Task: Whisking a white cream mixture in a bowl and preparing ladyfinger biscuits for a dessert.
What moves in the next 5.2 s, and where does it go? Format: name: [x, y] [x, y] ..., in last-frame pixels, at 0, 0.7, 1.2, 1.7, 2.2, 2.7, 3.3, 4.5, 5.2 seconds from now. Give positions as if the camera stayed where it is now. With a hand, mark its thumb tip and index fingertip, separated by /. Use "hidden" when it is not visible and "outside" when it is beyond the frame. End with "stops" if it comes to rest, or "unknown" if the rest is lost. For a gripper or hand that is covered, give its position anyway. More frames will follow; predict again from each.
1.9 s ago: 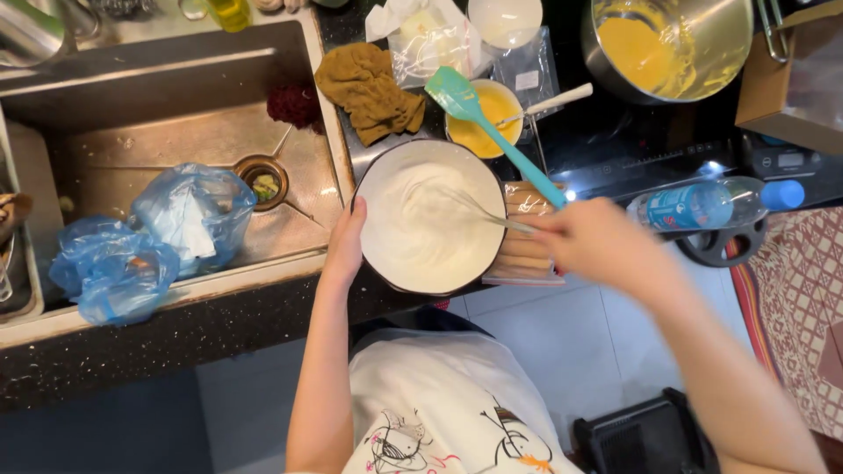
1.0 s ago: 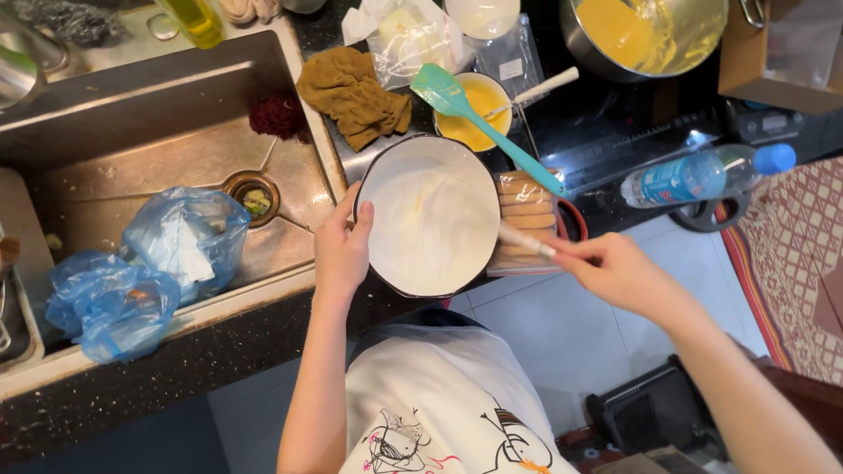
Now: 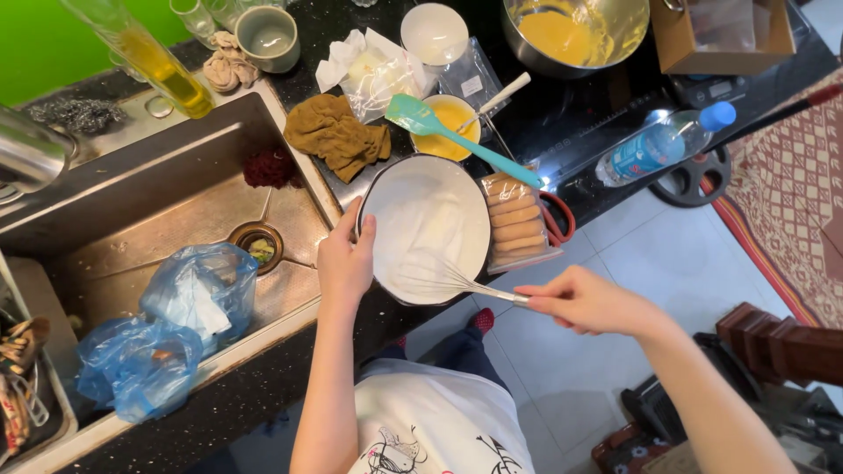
metal balloon whisk: [482, 288] [502, 244] [493, 208] [494, 275] [500, 264] [507, 236] [513, 238] [508, 242] [514, 247]
left hand: [372, 215]/[356, 198] [383, 232]/[359, 217] [382, 231]/[362, 212] [372, 222]/[359, 203] [381, 220]/[362, 200] [387, 226]/[363, 208] [392, 232]/[366, 211] [381, 227]/[363, 209] [386, 233]/[362, 219]
right hand: [526, 302]/[517, 299] [519, 260]/[508, 252] [523, 226]/[492, 206] [539, 282]/[531, 283] [547, 274]/[543, 288] [545, 244]/[558, 259] [556, 228]/[577, 246] [548, 255]/[530, 248] [554, 244]/[571, 260]

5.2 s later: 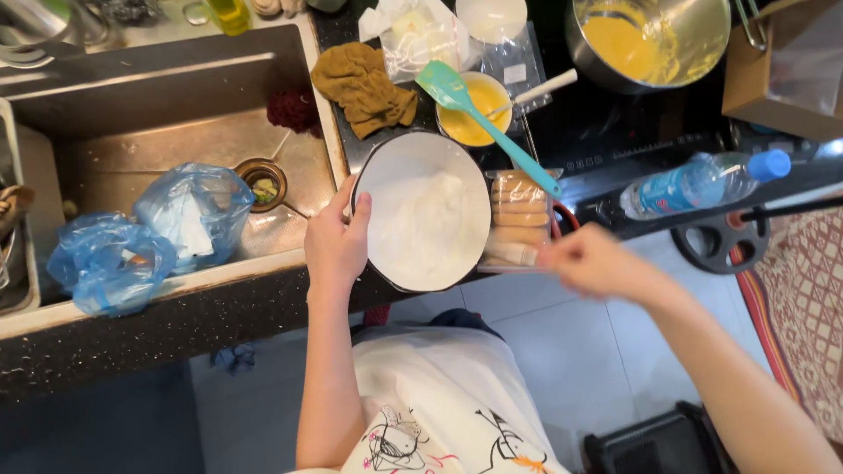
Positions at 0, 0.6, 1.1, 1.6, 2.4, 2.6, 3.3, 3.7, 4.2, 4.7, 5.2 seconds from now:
metal balloon whisk: [499, 252] [503, 246] [463, 229] [486, 254] [496, 259] [486, 272] [492, 250] [485, 273] [473, 274] [498, 261] [471, 266]
left hand: [369, 197]/[353, 179] [368, 206]/[355, 186] [364, 193]/[359, 173] [363, 188]/[357, 171] [366, 200]/[351, 186] [366, 201]/[351, 185] [367, 198]/[360, 179] [365, 196]/[359, 177] [358, 202]/[365, 215] [353, 221]/[367, 227] [300, 218]/[330, 219]
right hand: [539, 259]/[554, 281] [551, 258]/[546, 272] [480, 242]/[483, 238] [518, 277]/[515, 272] [542, 263]/[528, 269] [541, 279]/[526, 281] [529, 275]/[524, 274] [525, 291]/[514, 292] [515, 297]/[503, 283] [500, 262]/[500, 236] [471, 259]/[466, 254]

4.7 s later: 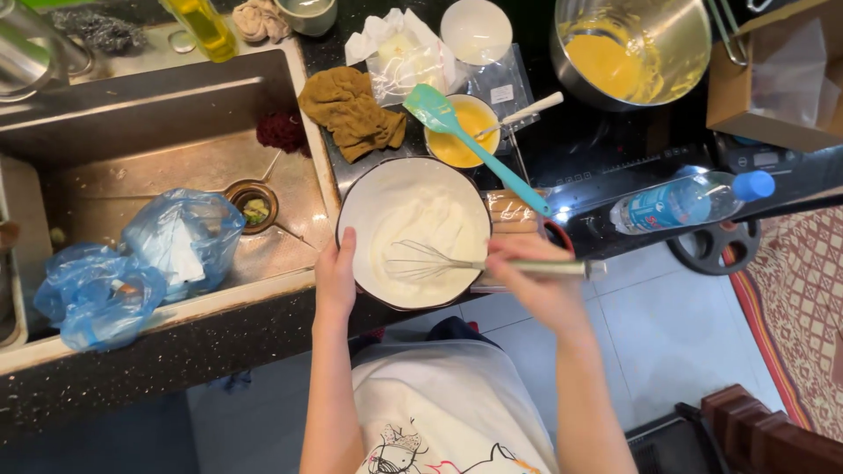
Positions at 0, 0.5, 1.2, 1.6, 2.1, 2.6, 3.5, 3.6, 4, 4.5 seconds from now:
metal balloon whisk: [494, 266] [468, 272] [443, 237] [462, 262] [496, 266] [507, 220] [546, 218] [522, 245] [481, 210] [494, 225]
left hand: [346, 230]/[361, 235] [293, 230]/[323, 229] [301, 233]/[322, 236] [306, 226]/[326, 224] [311, 242]/[323, 241] [376, 299]/[353, 282] [383, 296]/[349, 281] [382, 297]/[348, 278] [383, 295]/[349, 272] [380, 292]/[344, 271]
right hand: [496, 267]/[495, 241] [467, 265]/[462, 260] [427, 237]/[430, 235] [451, 256]/[447, 259] [485, 261]/[485, 265] [484, 222]/[488, 230] [550, 185]/[536, 213] [509, 232]/[503, 245] [457, 207]/[468, 211] [486, 222]/[483, 219]

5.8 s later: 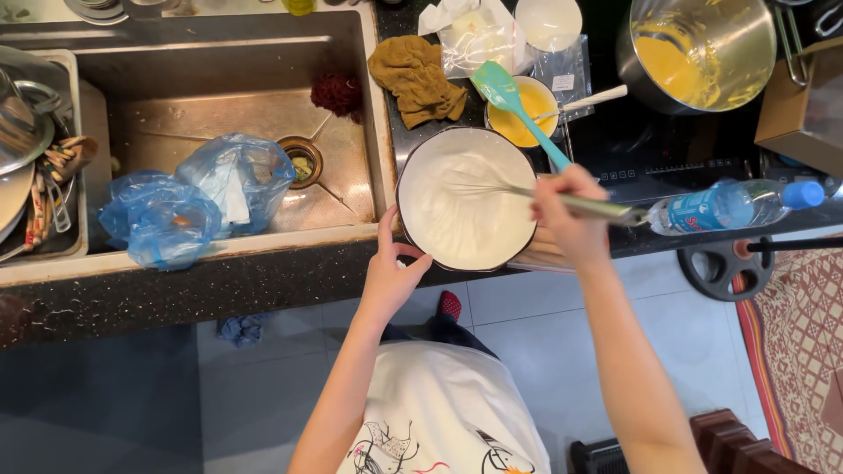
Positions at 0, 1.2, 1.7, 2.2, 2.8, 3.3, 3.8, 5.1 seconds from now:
white bowl with dark rim: [468, 199] [470, 196] [468, 190] [466, 176] [472, 178] [476, 181] [473, 182] [472, 171]
metal balloon whisk: [543, 196] [587, 199] [548, 213] [516, 236] [522, 246] [524, 235] [534, 229] [528, 221]
left hand: [428, 259]/[391, 205] [394, 235]/[387, 217] [414, 180]/[415, 188] [421, 144]/[405, 135] [430, 142]/[418, 142] [434, 148]/[424, 137] [427, 153]/[421, 144] [433, 138]/[421, 129]
right hand: [545, 183]/[554, 200] [642, 185]/[632, 182] [569, 227]/[550, 209] [556, 258]/[553, 260] [567, 253]/[567, 272] [560, 254]/[545, 256] [556, 246]/[541, 242] [566, 231]/[553, 233]

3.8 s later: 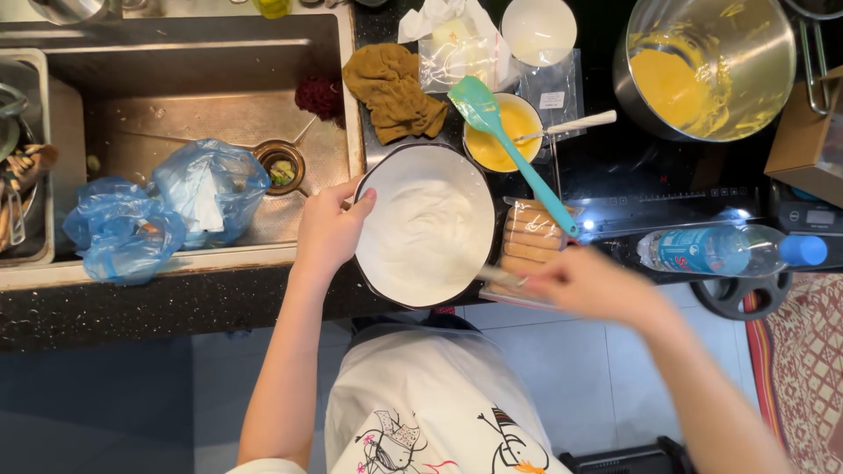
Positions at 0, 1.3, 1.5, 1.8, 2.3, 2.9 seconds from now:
metal balloon whisk: [493, 274] [491, 262] [498, 246] [490, 274] [493, 286] [496, 261]
left hand: [374, 193]/[372, 178] [380, 177]/[373, 162] [385, 178]/[377, 163] [393, 185]/[386, 173] [395, 191]/[391, 186] [392, 186]/[383, 166]
right hand: [513, 297]/[500, 288] [528, 277]/[517, 275] [533, 285]/[519, 293] [525, 287]/[508, 270] [533, 291]/[542, 309] [537, 297]/[520, 291]

